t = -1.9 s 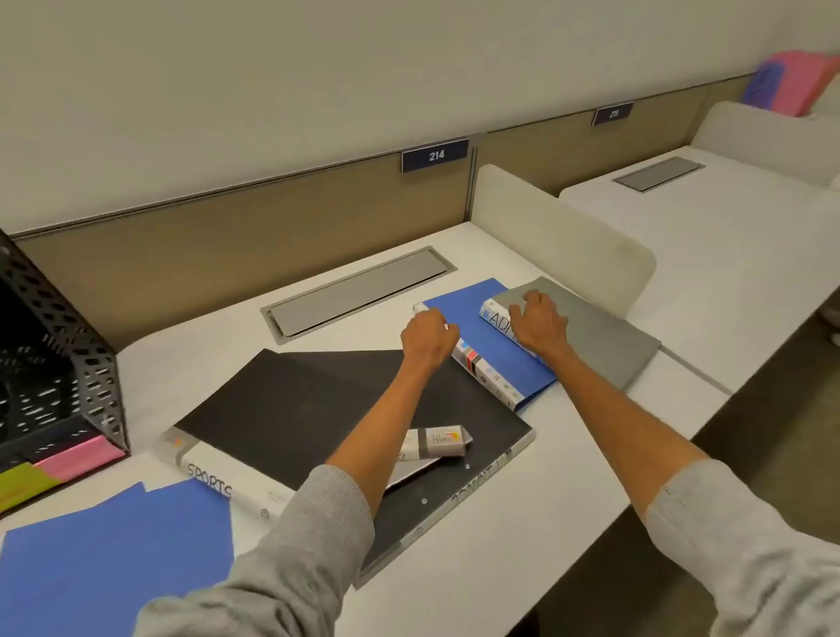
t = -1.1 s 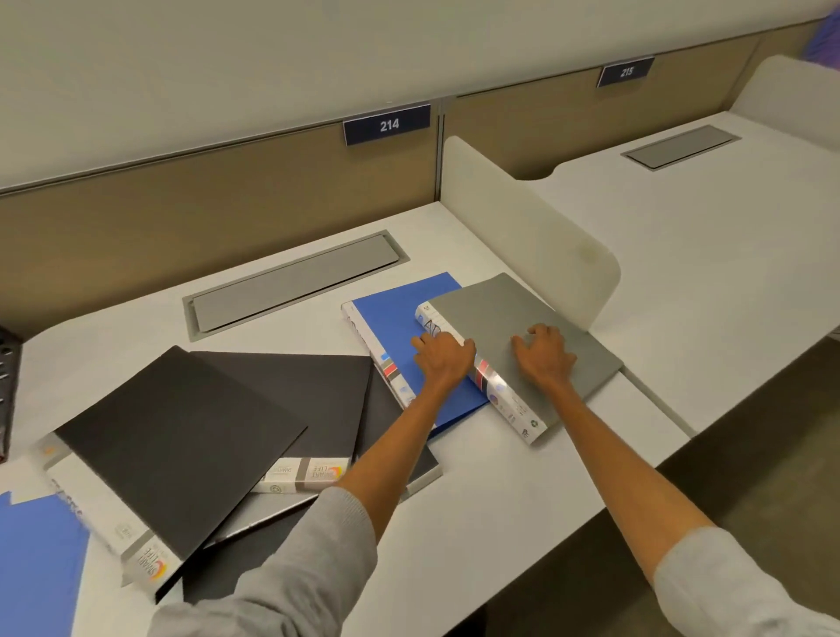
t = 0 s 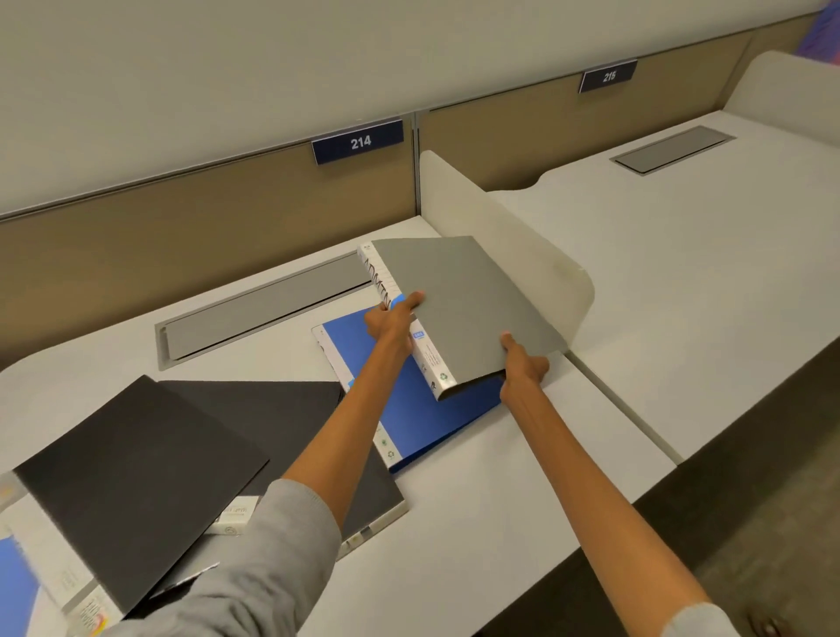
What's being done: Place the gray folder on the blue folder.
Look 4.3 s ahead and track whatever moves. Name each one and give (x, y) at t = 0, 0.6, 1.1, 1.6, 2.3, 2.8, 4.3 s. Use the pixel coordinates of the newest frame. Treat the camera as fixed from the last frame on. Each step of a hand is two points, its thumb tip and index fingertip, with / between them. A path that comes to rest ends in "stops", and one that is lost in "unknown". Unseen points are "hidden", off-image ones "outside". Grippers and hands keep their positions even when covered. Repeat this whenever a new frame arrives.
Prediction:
gray ADMIN folder: (459, 307) (451, 301) (448, 303) (445, 301) (443, 310) (443, 347) (443, 347)
blue ADMIN folder: (407, 389) (407, 389) (407, 389) (407, 389) (407, 389) (403, 379) (312, 299)
left hand: (426, 296)/(403, 307) (419, 300)/(404, 309) (430, 304)/(400, 306) (406, 307)/(398, 319) (381, 323)/(369, 313) (350, 370)/(332, 381) (252, 326)/(231, 284)
right hand: (499, 337)/(519, 345) (491, 322)/(518, 334) (461, 328)/(518, 303) (420, 341)/(438, 305) (415, 344)/(432, 309) (358, 394)/(375, 361) (319, 310)/(383, 260)

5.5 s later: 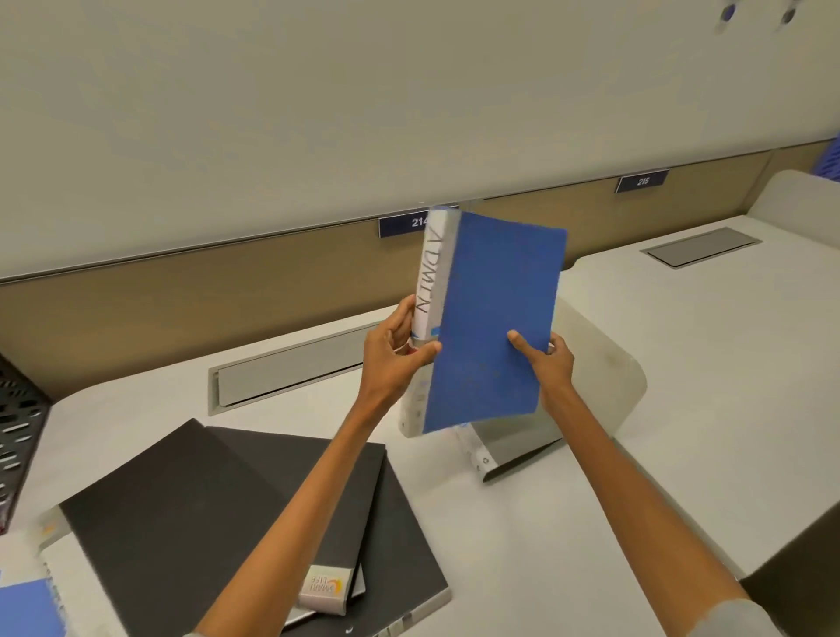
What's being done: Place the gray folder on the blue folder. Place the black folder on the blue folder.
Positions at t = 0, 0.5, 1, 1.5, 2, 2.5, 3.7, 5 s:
blue ADMIN folder: (483, 320) (500, 380) (505, 388) (506, 385) (485, 385) stops
black SPORTS folder: (171, 532) (171, 532) (171, 532) (171, 532) (171, 532) (176, 534) (116, 538) (288, 400)
left hand: (440, 344)/(412, 297) (466, 376)/(433, 369) (464, 385)/(439, 374) (454, 385)/(430, 388) (319, 446)/(311, 440) (177, 561)/(113, 567) (44, 611)/outside (225, 445)/(196, 430)
right hand: (511, 332)/(530, 333) (507, 365)/(538, 350) (473, 381)/(486, 366) (459, 377)/(468, 364) (364, 421)/(373, 407) (313, 494)/(353, 456) (205, 543)/(242, 529) (352, 421)/(382, 403)

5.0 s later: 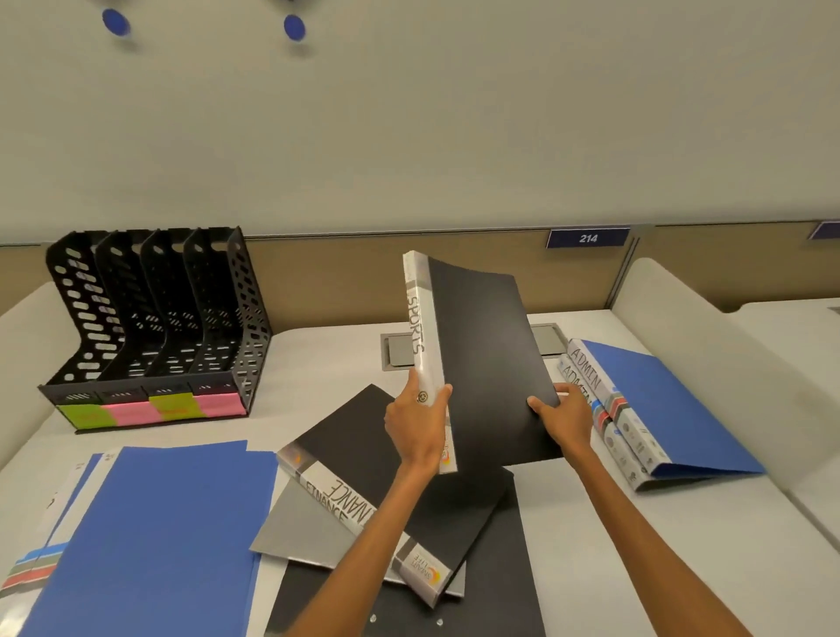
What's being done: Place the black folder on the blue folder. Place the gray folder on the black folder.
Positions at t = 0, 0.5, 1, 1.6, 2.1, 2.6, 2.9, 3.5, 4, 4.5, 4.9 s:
black SPORTS folder: (480, 365) (523, 406) (542, 438) (545, 436) stops
light gray SPORTS folder: (308, 532) (308, 532) (308, 532) (308, 532) (308, 532) (308, 532) (333, 548) (324, 521) (339, 518) (331, 513) (284, 482)
black FINANCE folder: (387, 479) (387, 479) (387, 479) (387, 479) (387, 479) (399, 478) (400, 481) (402, 475) (409, 456) stops
left hand: (450, 382)/(425, 367) (495, 416)/(478, 428) (506, 441)/(487, 444) (484, 440)/(478, 440) (378, 457)/(350, 439) (314, 487)/(267, 500) (298, 507)/(271, 516) (281, 456)/(267, 466) (276, 451)/(243, 440) (317, 457)/(297, 447) (250, 442)/(235, 438)
right hand: (530, 397)/(555, 389) (583, 419)/(608, 407) (542, 448)/(550, 426) (532, 445)/(535, 430) (417, 450)/(431, 428) (359, 465)/(372, 445) (356, 473)/(365, 456) (355, 448)/(360, 439) (302, 511)/(304, 457) (323, 518)/(307, 457) (314, 495)/(315, 462)

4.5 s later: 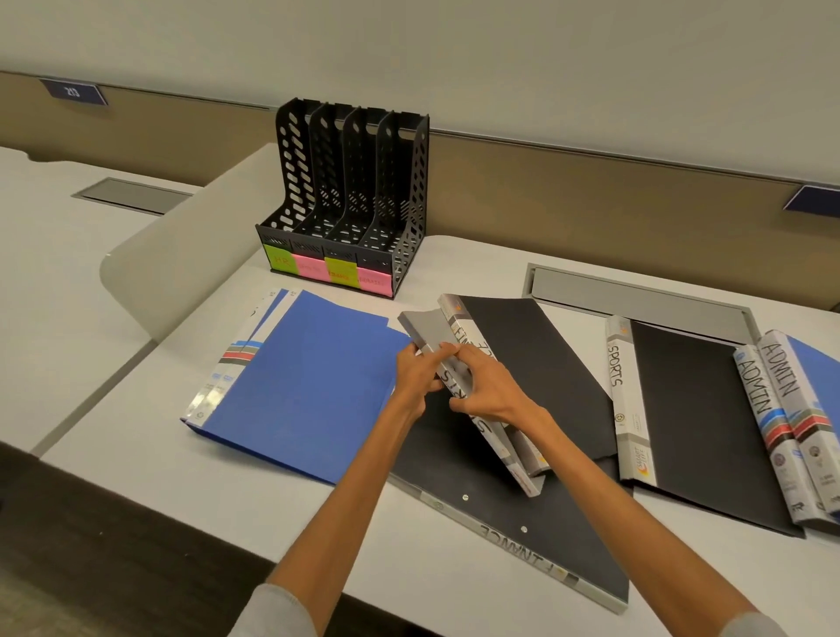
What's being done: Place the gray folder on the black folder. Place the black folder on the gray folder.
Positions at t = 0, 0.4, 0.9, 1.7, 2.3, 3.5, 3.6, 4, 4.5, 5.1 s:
light gray SPORTS folder: (466, 394) (437, 351) (382, 317) (507, 334) (629, 317) (680, 404) (686, 413) (686, 414) (703, 411) (688, 411)
left hand: (455, 347)/(438, 334) (404, 314)/(392, 307) (335, 267)/(322, 257) (529, 327)/(481, 267) (648, 324)/(630, 276) (645, 403)/(632, 383) (652, 411)/(638, 392) (653, 414)/(630, 392) (588, 388)/(575, 378) (505, 404)/(461, 371)
right hand: (446, 400)/(444, 346) (448, 376)/(450, 352) (451, 345)/(460, 338) (521, 370)/(519, 376) (650, 374)/(641, 378) (717, 447)/(740, 439) (703, 446)/(720, 436) (688, 439)/(707, 431) (634, 399)/(652, 387) (515, 415)/(540, 392)

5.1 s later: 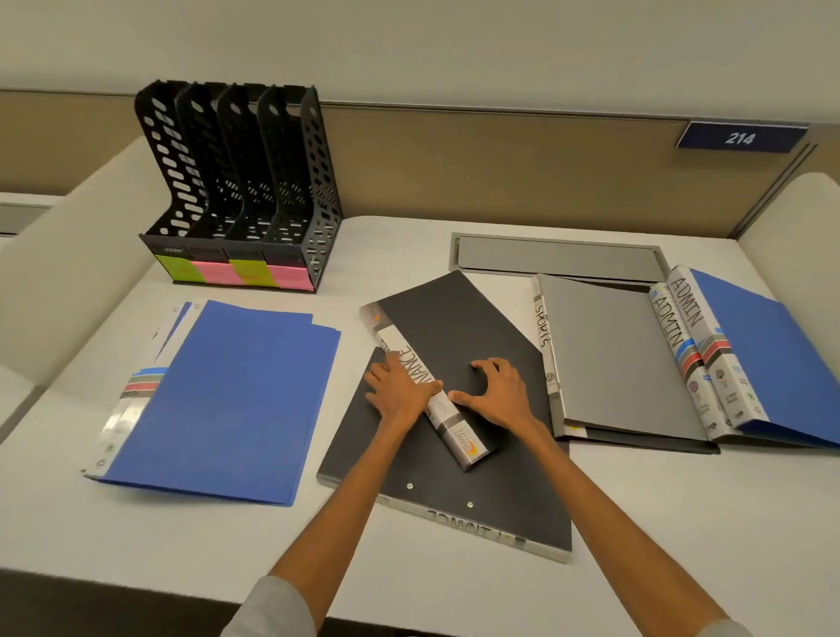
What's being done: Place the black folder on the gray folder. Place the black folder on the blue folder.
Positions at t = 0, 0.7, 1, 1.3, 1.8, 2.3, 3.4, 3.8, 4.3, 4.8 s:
black FINANCE folder: (457, 360) (412, 363) (412, 364) (426, 355) (462, 310) (465, 271) (470, 352) stops
black riveted FINANCE folder: (449, 466) (449, 466) (449, 466) (449, 466) (449, 466) (449, 466) (449, 466) (449, 466) (425, 457) (428, 480)
left hand: (440, 383)/(392, 357) (376, 377)/(351, 368) (380, 377)/(357, 368) (389, 354)/(358, 330) (411, 325)/(401, 298) (430, 301)/(411, 256) (425, 374)/(405, 341) (421, 384)/(409, 354) (361, 418)/(342, 404) (335, 478)/(299, 473)
right hand: (451, 393)/(474, 364) (416, 395)/(431, 369) (456, 376)/(494, 359) (466, 374)/(500, 373) (506, 331)/(539, 333) (507, 323)/(519, 326) (503, 395)/(519, 361) (499, 401)/(501, 374) (498, 445)/(507, 427) (502, 496)/(547, 472)

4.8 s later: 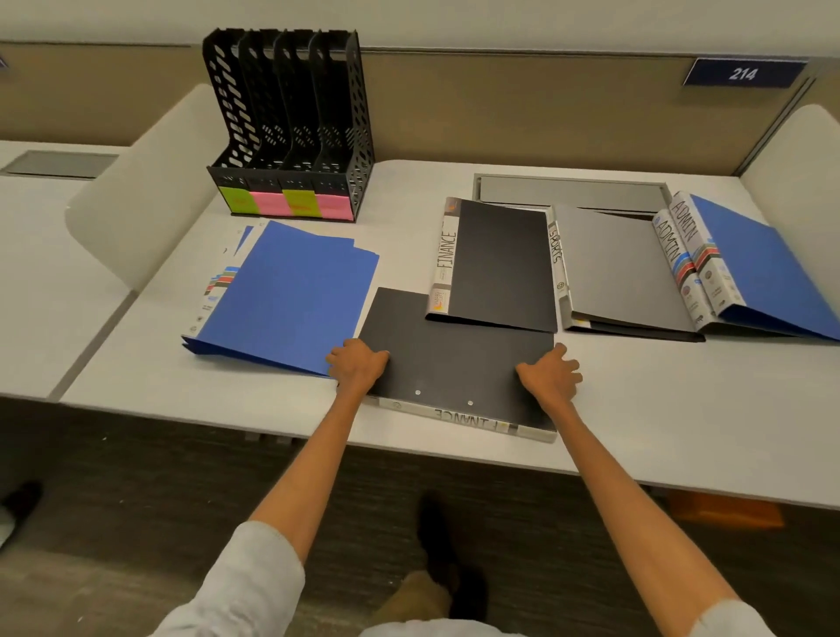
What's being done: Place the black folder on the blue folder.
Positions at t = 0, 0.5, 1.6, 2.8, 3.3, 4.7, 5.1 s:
black riveted FINANCE folder: (457, 365) (414, 377) (417, 220) (497, 180) (509, 192) (486, 229) (490, 231)
left hand: (383, 352)/(353, 351) (323, 341)/(298, 350) (379, 219)/(383, 217) (464, 221)/(451, 196) (473, 239)/(459, 209) (452, 293)/(439, 288) (450, 298)/(437, 288)
right hand: (520, 368)/(556, 352) (495, 362)/(515, 370) (491, 259)/(492, 269) (534, 241)/(549, 248) (544, 255)/(560, 264) (511, 287)/(522, 274) (491, 276)/(502, 265)

